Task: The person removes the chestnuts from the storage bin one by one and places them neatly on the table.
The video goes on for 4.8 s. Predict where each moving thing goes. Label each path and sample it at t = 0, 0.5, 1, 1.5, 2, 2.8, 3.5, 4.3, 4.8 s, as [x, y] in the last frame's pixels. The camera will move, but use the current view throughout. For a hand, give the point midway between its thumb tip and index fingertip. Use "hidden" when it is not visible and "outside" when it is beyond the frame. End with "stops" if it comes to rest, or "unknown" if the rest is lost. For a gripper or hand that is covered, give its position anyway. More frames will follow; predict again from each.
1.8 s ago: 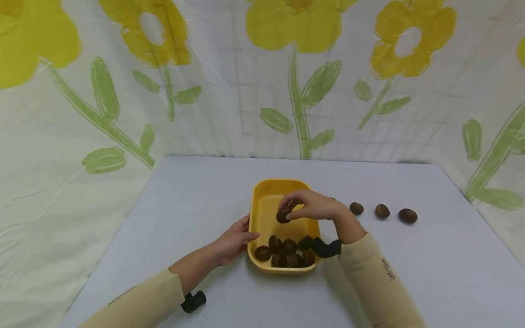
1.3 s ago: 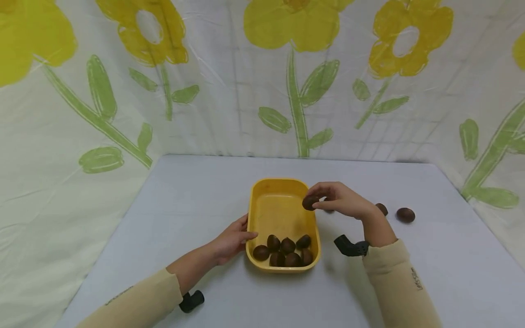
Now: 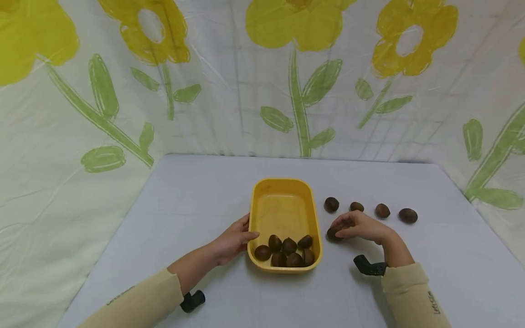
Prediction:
brown chestnut: [275, 242] [275, 242] [275, 242] [275, 242] [275, 242] [275, 242] [274, 243] [280, 216] [310, 209]
right hand: [332, 232] [333, 228] [333, 225] [331, 208] [303, 201] [260, 219] [270, 246] [273, 220] [304, 209]

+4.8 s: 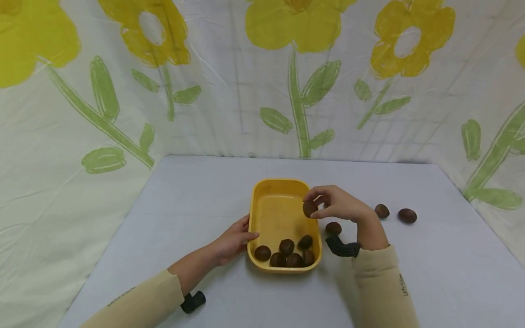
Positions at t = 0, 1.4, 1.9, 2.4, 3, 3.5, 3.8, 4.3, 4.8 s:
brown chestnut: [310, 209] [360, 230] stops
brown chestnut: [305, 241] [305, 241] [305, 241] [305, 241] [305, 241] [305, 241] [305, 241] [302, 243] [288, 232]
right hand: [304, 210] [354, 230] [357, 230] [364, 220] [332, 199] [293, 206] [283, 219] [283, 241] [283, 234]

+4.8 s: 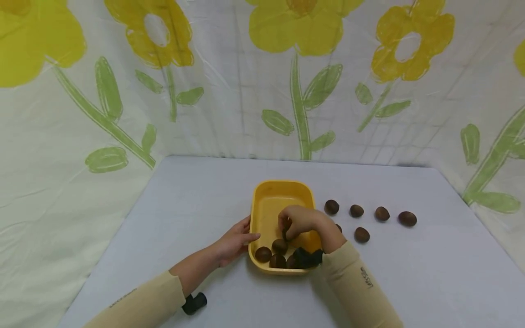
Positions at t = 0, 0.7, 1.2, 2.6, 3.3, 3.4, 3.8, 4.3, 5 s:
brown chestnut: [289, 233] [283, 212] [298, 210] [367, 211] [387, 228] [387, 231] [387, 236] stops
right hand: [284, 235] [278, 213] [294, 210] [362, 210] [383, 227] [382, 230] [381, 234] [383, 230] [347, 210]

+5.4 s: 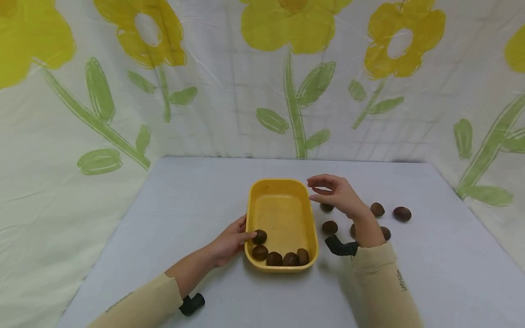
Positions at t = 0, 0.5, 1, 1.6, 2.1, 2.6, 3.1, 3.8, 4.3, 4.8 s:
brown chestnut: [260, 237] [260, 237] [260, 237] [260, 237] [259, 237] [263, 227] [265, 216] [291, 197] [316, 192] [344, 195]
right hand: [306, 190] [263, 198] [251, 209] [251, 227] [254, 239] [258, 229] [261, 217] [287, 198] [312, 191] [341, 194]

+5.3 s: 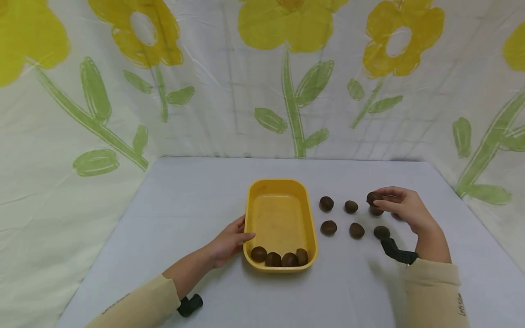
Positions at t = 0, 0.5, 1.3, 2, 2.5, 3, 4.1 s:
brown chestnut: [374, 199] [395, 214] [400, 230] [407, 235] stops
right hand: [372, 199] [393, 215] [396, 231] [403, 234] [406, 232] unknown

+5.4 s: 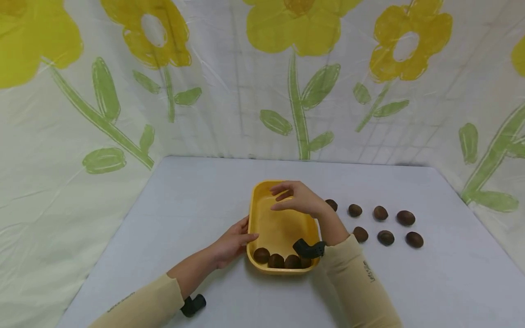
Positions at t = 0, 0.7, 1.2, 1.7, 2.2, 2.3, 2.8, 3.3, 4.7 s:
brown chestnut: [262, 255] [262, 255] [262, 255] [264, 258] [266, 261] [266, 261] [265, 255] [266, 236] [324, 224]
right hand: [267, 200] [251, 224] [256, 252] [262, 264] [262, 265] [261, 265] [259, 258] [262, 237] [322, 224]

